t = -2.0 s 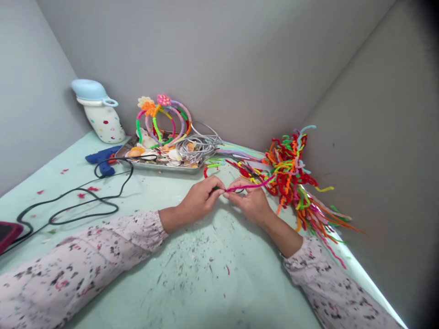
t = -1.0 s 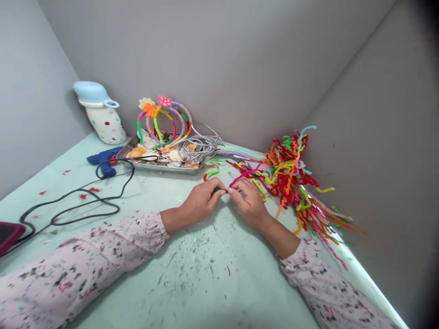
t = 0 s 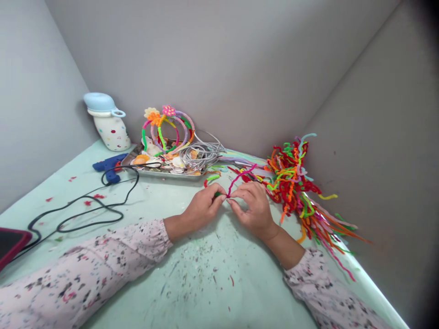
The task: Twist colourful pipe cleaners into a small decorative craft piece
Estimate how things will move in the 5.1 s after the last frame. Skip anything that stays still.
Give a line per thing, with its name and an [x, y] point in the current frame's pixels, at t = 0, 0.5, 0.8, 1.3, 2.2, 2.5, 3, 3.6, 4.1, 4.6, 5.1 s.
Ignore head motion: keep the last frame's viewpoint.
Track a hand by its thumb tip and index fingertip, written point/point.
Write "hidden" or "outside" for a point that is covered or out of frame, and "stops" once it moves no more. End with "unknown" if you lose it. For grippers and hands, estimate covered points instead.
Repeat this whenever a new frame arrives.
magenta pipe cleaner: [238, 176] [237, 177] [235, 178] [233, 186] [231, 197] [229, 198] [228, 194] [230, 198] [229, 191] [227, 192] [226, 205]
left hand: [224, 197]/[225, 199] [224, 198]/[225, 199] [224, 197]/[225, 200] [224, 197]/[225, 199] [224, 198]/[225, 200] [224, 198]/[225, 200] [225, 196]/[228, 194] [225, 194]/[227, 199] [222, 189]/[225, 192] stops
right hand: [232, 200]/[231, 197] [230, 199]/[230, 196] [230, 200]/[230, 197] [230, 200]/[230, 197] [230, 200]/[231, 198] [230, 199]/[229, 201] [233, 196]/[232, 195] [232, 198]/[232, 197] [234, 198]/[233, 194] [229, 200]/[231, 201] [228, 213]/[236, 221]

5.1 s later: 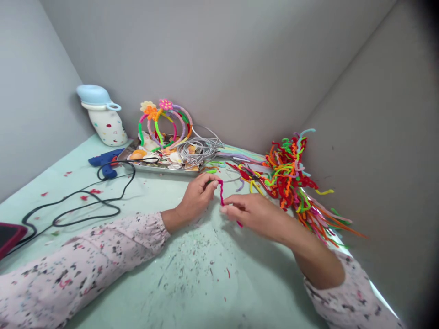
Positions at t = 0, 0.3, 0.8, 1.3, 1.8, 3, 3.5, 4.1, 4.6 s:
magenta pipe cleaner: [222, 199] [235, 208] [237, 214] [238, 217] [241, 209] [244, 197] [244, 197] [246, 189] [239, 179]
thin headband partly wrapped in green and red: [211, 182] [211, 184] [216, 188] stops
left hand: [218, 183]/[221, 184] [220, 186]/[222, 189] [225, 191]/[226, 194] stops
right hand: [225, 207]/[232, 215] [245, 180]/[241, 177] [231, 193]/[229, 191] [231, 194]/[231, 193] [231, 195]/[231, 193] [231, 195]/[230, 193] [231, 195]/[230, 193] [232, 196]/[231, 193] [228, 195]/[232, 199]

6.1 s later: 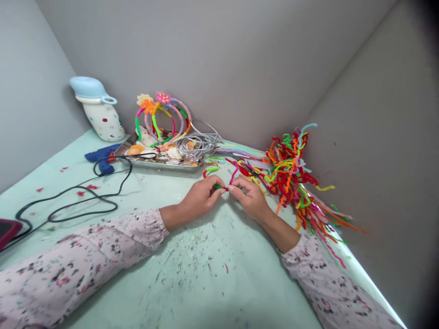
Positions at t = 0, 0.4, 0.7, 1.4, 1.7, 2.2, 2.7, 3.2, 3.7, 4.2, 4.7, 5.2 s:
magenta pipe cleaner: [233, 174] [229, 174] [227, 172] [226, 175] [225, 181] [226, 185] [226, 187] [227, 187] [227, 187] [227, 192] [227, 192] [227, 196]
right hand: [230, 187]/[231, 193] [229, 187]/[230, 194] [233, 184]/[234, 182] [228, 189]/[228, 186] [228, 189]/[228, 186] [229, 189]/[229, 188] [230, 190]/[230, 189] [230, 188]/[231, 190] [232, 187]/[230, 189] [232, 187]/[229, 191] [231, 187]/[228, 185] [230, 188]/[228, 185]

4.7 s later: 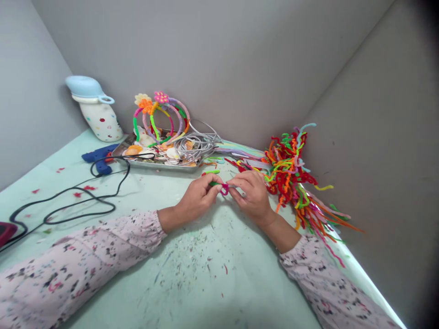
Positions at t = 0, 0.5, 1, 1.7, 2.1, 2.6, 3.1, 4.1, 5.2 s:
magenta pipe cleaner: [226, 193] [226, 197] [227, 201] [238, 206] [241, 197] [239, 188] [240, 188] [236, 176] [231, 171]

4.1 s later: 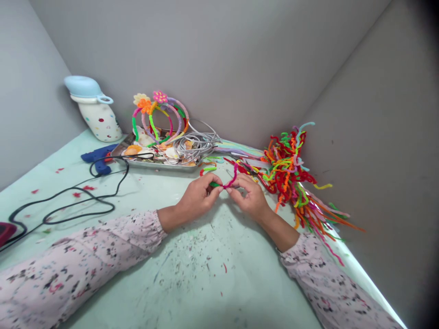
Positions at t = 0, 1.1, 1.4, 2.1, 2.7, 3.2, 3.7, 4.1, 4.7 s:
magenta pipe cleaner: [235, 175] [230, 171] [229, 172] [227, 171] [223, 172] [222, 169] stops

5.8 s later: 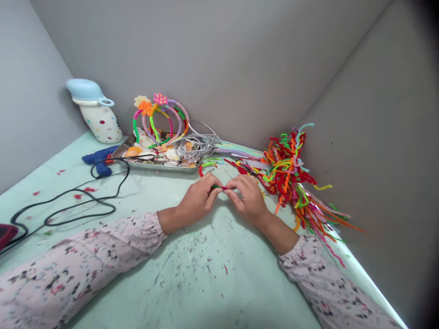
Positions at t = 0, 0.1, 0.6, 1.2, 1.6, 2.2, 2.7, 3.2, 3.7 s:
magenta pipe cleaner: [224, 187] [224, 187] [223, 190] [221, 196] [221, 202] [221, 203] [223, 209] [222, 204] [223, 203]

